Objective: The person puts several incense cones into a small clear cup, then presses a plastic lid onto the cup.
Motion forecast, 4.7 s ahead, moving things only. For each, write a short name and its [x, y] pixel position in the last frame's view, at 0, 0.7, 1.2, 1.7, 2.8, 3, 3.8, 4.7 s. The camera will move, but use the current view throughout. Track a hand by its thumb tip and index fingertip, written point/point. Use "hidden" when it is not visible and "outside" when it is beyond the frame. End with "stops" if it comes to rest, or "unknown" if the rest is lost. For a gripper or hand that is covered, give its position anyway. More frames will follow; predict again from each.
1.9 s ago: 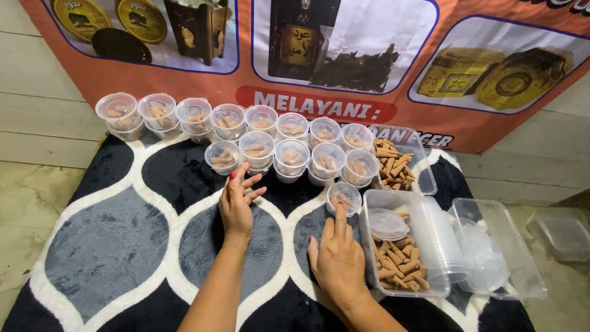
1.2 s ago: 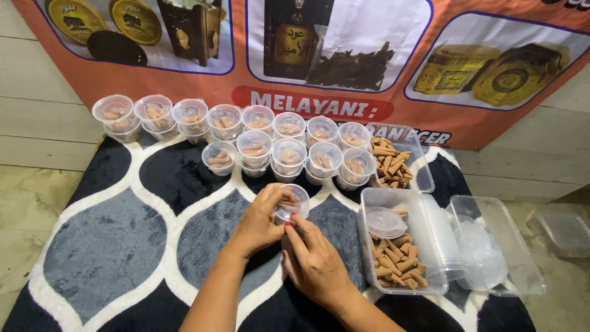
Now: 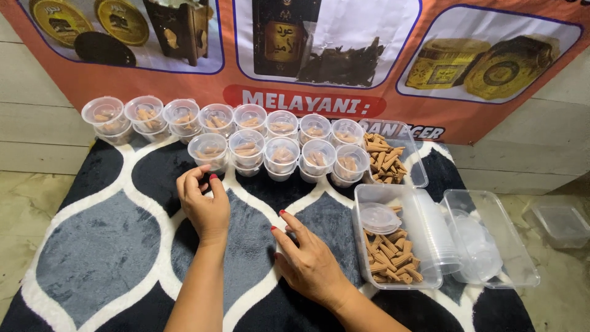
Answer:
small clear plastic cup: hidden hidden hidden hidden [325, 219] [324, 220] [330, 230] [326, 222]
brown incense cone: hidden hidden hidden hidden hidden hidden [347, 228] [323, 230]
left hand: [210, 181]/[210, 170] [207, 183]/[198, 171] [208, 182]/[199, 171] [211, 182]/[200, 171] [333, 238]/[316, 200] [332, 240]/[316, 199] [334, 253]/[326, 208] [328, 244]/[320, 200]
right hand: [280, 252]/[275, 232] [318, 253]/[315, 252] [470, 273]/[464, 260] [449, 261]/[460, 266] [377, 235]/[376, 236] [374, 249]/[366, 241] [357, 241]/[359, 245] [382, 276]/[389, 274]

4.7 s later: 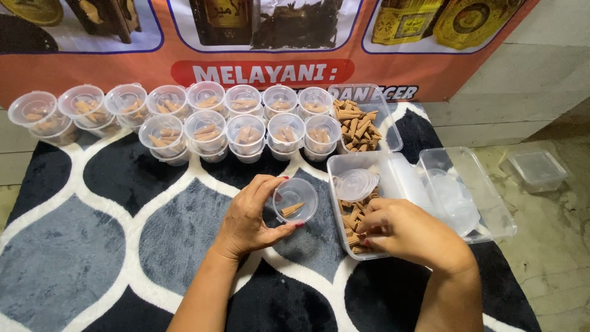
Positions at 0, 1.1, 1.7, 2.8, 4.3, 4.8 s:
small clear plastic cup: [295, 201] [307, 216] [302, 213] [302, 211] [304, 214] [306, 215]
brown incense cone: [292, 209] [300, 225] [296, 223] [296, 222] [298, 224] [300, 225]
brown incense cone: hidden hidden hidden [355, 202] [299, 206] [297, 208]
left hand: [300, 223]/[286, 179] [313, 239]/[303, 193] [308, 236]/[296, 191] [308, 235]/[296, 189] [310, 237]/[298, 191] [313, 238]/[302, 193]
right hand: [358, 247]/[366, 244] [313, 211]/[321, 222] [361, 213]/[367, 219] [359, 208]/[367, 209] [390, 224]/[378, 222] [316, 206]/[317, 213]

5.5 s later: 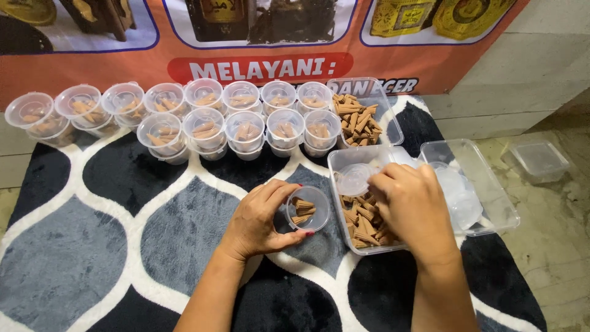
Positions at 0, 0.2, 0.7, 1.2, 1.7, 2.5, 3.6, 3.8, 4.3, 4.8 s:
small clear plastic cup: [307, 209] [306, 208] [306, 207] [308, 211] [308, 209] [295, 200] [266, 184] [260, 185] [265, 189] [273, 189]
round clear plastic lid: [356, 179] [356, 179] [356, 179] [356, 179] [356, 179] [355, 187] [262, 181] [258, 181] [263, 187] [271, 186]
brown incense cone: hidden hidden hidden [306, 207] [306, 205] [296, 196] hidden hidden hidden hidden
left hand: [313, 232]/[301, 188] [311, 232]/[300, 187] [312, 230]/[299, 185] [299, 232]/[302, 188] [314, 231]/[301, 186] [305, 223]/[289, 179] [266, 200]/[265, 165] [258, 179]/[259, 163] [267, 187]/[265, 168] [276, 187]/[266, 167]
right hand: [378, 191]/[372, 188] [380, 217]/[378, 218] [370, 213]/[377, 213] [302, 222]/[311, 222] [364, 183]/[358, 182] [373, 184]/[369, 184] [284, 200]/[273, 193] [284, 194]/[273, 189] [292, 181]/[279, 169] [282, 186]/[278, 171]

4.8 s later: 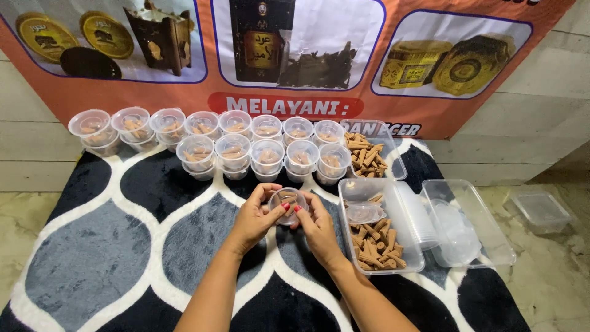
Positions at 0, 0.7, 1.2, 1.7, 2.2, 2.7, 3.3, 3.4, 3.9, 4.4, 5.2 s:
left hand: [291, 206]/[283, 188] [287, 210]/[270, 189] [290, 212]/[280, 194] [290, 210]/[279, 195] [290, 211]/[280, 196] [288, 208]/[274, 191] [283, 207]/[277, 193] [282, 206]/[284, 194] [282, 207]/[284, 194] [287, 210]/[290, 193] [287, 212]/[278, 192]
right hand: [296, 205]/[293, 192] [297, 207]/[298, 186] [294, 208]/[300, 195] [293, 209]/[300, 196] [293, 208]/[300, 199] [302, 200]/[307, 197] [298, 206]/[308, 192] [293, 209]/[303, 190] [297, 205]/[306, 195] [296, 206]/[309, 195] [300, 206]/[306, 199]

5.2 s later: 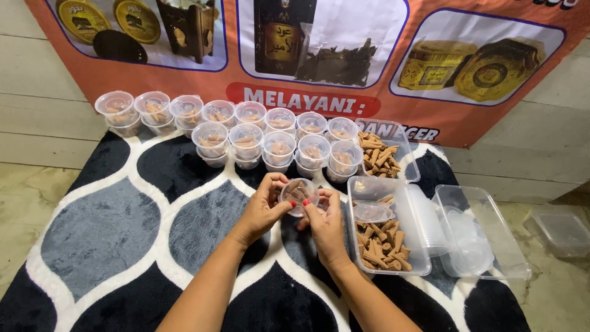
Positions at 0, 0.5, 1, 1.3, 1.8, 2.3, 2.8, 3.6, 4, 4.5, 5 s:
left hand: [293, 204]/[286, 184] [291, 209]/[289, 188] [291, 206]/[292, 187] [291, 205]/[285, 185] [289, 201]/[285, 189] [286, 202]/[284, 188] [292, 203]/[289, 187] [293, 193]/[301, 186] [291, 207]/[286, 187] [286, 202]/[284, 185] [291, 205]/[292, 190]
right hand: [306, 199]/[313, 193] [305, 200]/[310, 197] [302, 203]/[310, 198] [305, 199]/[309, 195] [302, 201]/[310, 195] [299, 203]/[309, 196] [304, 199]/[314, 195] [292, 202]/[306, 198] [304, 198]/[311, 190] [310, 196]/[313, 193] [301, 200]/[311, 195]

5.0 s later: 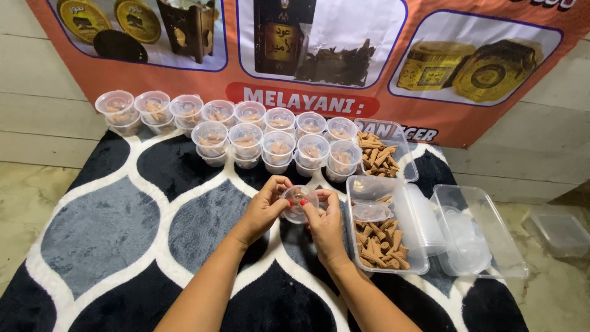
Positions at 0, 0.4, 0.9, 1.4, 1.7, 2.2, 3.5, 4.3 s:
right hand: [301, 200]/[311, 196] [299, 205]/[309, 189] [309, 197]/[315, 187] [295, 208]/[301, 188] [304, 194]/[312, 185] [305, 198]/[308, 192] stops

